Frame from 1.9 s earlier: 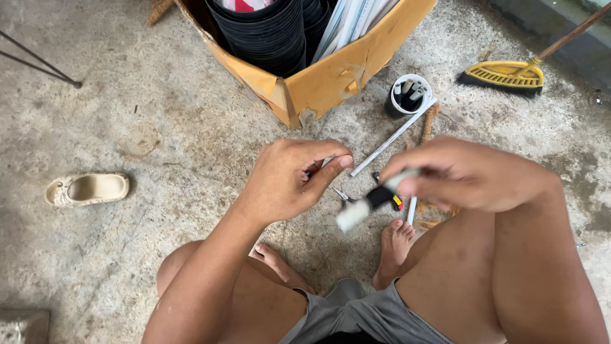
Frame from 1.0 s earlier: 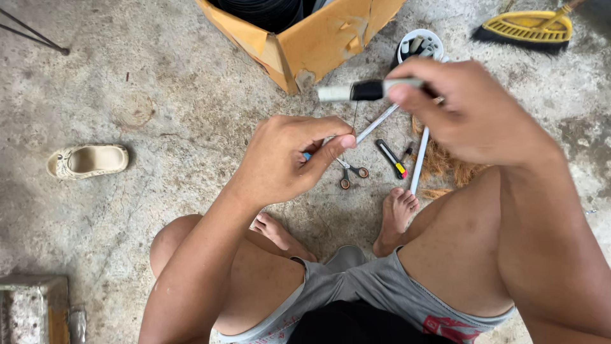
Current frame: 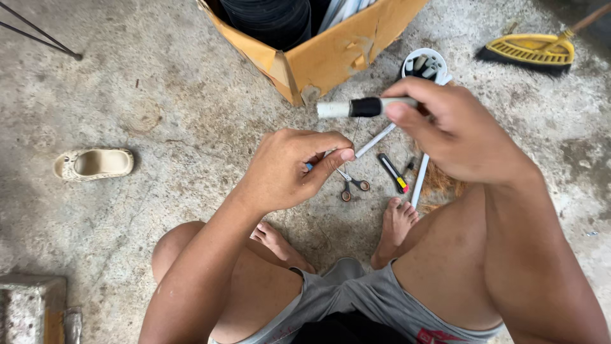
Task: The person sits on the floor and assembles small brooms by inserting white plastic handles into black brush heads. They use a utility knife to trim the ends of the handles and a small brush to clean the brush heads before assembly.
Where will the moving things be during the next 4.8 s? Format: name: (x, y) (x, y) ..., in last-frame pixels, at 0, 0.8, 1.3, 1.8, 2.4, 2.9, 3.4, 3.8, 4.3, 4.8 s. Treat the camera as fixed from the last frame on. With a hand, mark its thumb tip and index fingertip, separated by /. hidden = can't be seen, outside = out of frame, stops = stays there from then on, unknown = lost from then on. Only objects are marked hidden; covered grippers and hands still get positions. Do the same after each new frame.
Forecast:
short gray tube wound with black thread: (366, 107) (357, 191) (372, 130) (374, 102) (365, 167) (365, 126) (372, 103) (367, 177) (360, 184) (363, 181)
left hand: (345, 161)/(346, 158) (339, 152)/(341, 160) (350, 161)/(354, 159) (344, 156)/(348, 152) (347, 150)/(349, 148) (348, 150)/(348, 150) (350, 153)/(346, 155) (350, 154)/(344, 154) (348, 148)/(345, 151) (346, 148)/(344, 146)
right hand: (395, 117)/(392, 128) (388, 189)/(389, 194) (397, 145)/(395, 149) (412, 120)/(403, 119) (398, 168)/(392, 173) (397, 141)/(400, 148) (406, 119)/(408, 128) (397, 168)/(384, 181) (391, 175)/(385, 182) (394, 167)/(389, 172)

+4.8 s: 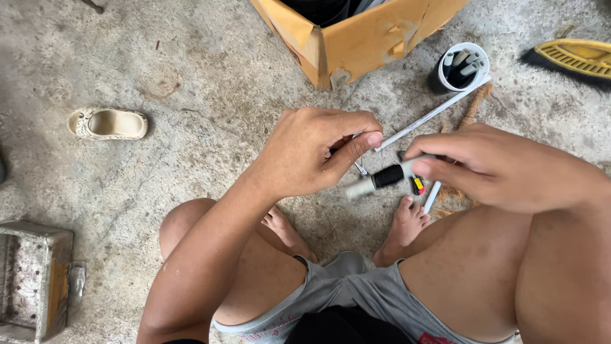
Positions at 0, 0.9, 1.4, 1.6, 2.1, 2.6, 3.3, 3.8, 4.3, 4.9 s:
short gray tube wound with black thread: (388, 176) (404, 102) (413, 104) (394, 161) (394, 173) (389, 177) (396, 113) (402, 94) (396, 128) (388, 90)
left hand: (378, 139)/(376, 137) (372, 139)/(373, 138) (372, 144)/(370, 144) (372, 134)/(374, 137) (372, 133)/(371, 136) (374, 134)/(375, 135) (374, 146)/(372, 144) (379, 144)/(375, 139) (355, 146)/(373, 134) (373, 136)/(370, 133)
right hand: (425, 165)/(418, 169) (432, 106)/(415, 122) (438, 107)/(412, 119) (426, 148)/(408, 163) (431, 161)/(413, 176) (429, 164)/(420, 178) (433, 124)/(433, 135) (442, 108)/(433, 128) (428, 137)/(419, 157) (423, 105)/(422, 125)

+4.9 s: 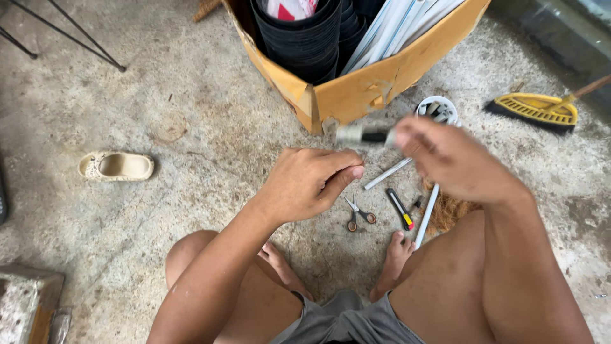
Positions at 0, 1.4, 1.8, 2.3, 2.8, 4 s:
short gray tube wound with black thread: (372, 137) (365, 178) (369, 173) (365, 212) (370, 221) (382, 153)
left hand: (358, 172)/(356, 170) (354, 168)/(357, 169) (347, 180)/(356, 167) (361, 169)/(357, 171) (362, 174)/(360, 171) (359, 176)/(355, 170)
right hand: (402, 149)/(402, 166) (386, 176)/(391, 188) (392, 165)/(380, 187) (389, 195)/(379, 208) (390, 201)/(393, 213) (407, 143)/(393, 159)

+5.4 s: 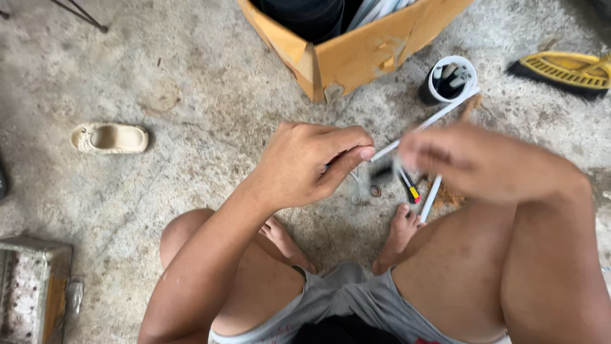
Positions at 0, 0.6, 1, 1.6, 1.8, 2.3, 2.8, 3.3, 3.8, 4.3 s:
short gray tube wound with black thread: (381, 175) (395, 175) (389, 151) (375, 191) (378, 146) (380, 106) (404, 114) (407, 199) (478, 183) (499, 131)
left hand: (371, 150)/(366, 151) (370, 155)/(366, 155) (374, 156)/(369, 154) (367, 150)/(362, 151) (367, 153)/(363, 154) (365, 149)/(360, 151) (373, 136)/(366, 139) (421, 151)/(414, 155) (477, 163)/(467, 172) (477, 164)/(474, 160)
right hand: (419, 164)/(410, 173) (418, 156)/(407, 170) (417, 149)/(416, 155) (400, 167)/(406, 182) (407, 137)/(400, 144) (414, 107)/(417, 124) (452, 97)/(420, 114) (445, 180)/(444, 194) (501, 185)/(496, 189) (520, 160)/(499, 157)

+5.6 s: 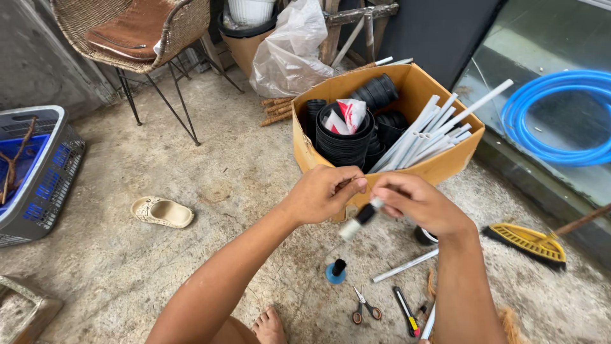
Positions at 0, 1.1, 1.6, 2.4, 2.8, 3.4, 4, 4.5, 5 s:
short gray tube wound with black thread: (365, 215) (377, 188) (390, 184) (389, 201) (402, 187) (426, 144) (375, 164) (345, 139) (326, 155)
left hand: (365, 186)/(360, 192) (371, 176)/(369, 179) (382, 185)/(379, 187) (385, 191)/(383, 195) (385, 186)/(384, 188) (371, 200)/(372, 165) (386, 176)/(383, 156) (352, 148)/(348, 139) (309, 170)/(304, 178)
right hand: (382, 182)/(378, 188) (396, 179)/(394, 182) (408, 178)/(406, 183) (406, 181)/(406, 190) (412, 174)/(406, 180) (448, 152)/(445, 150) (397, 169)/(398, 174) (367, 187)/(374, 217) (391, 241)/(396, 240)

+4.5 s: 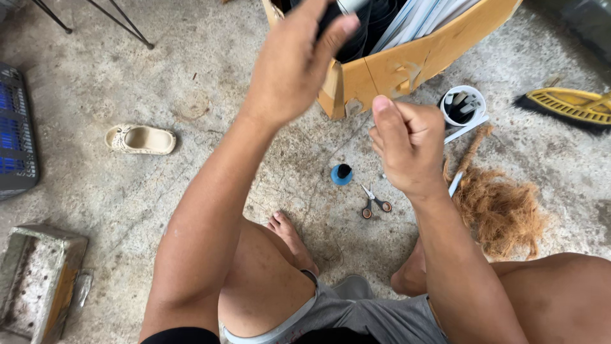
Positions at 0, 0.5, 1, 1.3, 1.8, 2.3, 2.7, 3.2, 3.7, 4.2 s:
short gray tube wound with black thread: (334, 11) (308, 48) (287, 75) (298, 58) (287, 50) hidden hidden hidden (319, 82) (393, 123)
scissors with black and orange handles: (372, 200) (372, 200) (374, 203) (372, 215) (361, 146) (294, 90) (291, 98) (281, 92) (388, 198) (418, 207)
left hand: (350, 29)/(341, 9) (286, 75)/(282, 89) (288, 54)/(290, 87) (287, 46)/(297, 73) (275, 50)/(289, 58) (280, 45)/(285, 59) (288, 43)/(289, 51) (296, 44)/(298, 60) (331, 88)/(332, 77) (401, 137)/(404, 120)
right hand: (378, 99)/(390, 143) (407, 143)/(413, 140) (370, 219)/(384, 204) (370, 225)/(379, 221) (363, 164)/(373, 148) (323, 130)/(339, 93) (327, 141)/(349, 108) (324, 130)/(339, 114) (379, 219)/(393, 200) (401, 175)/(412, 174)

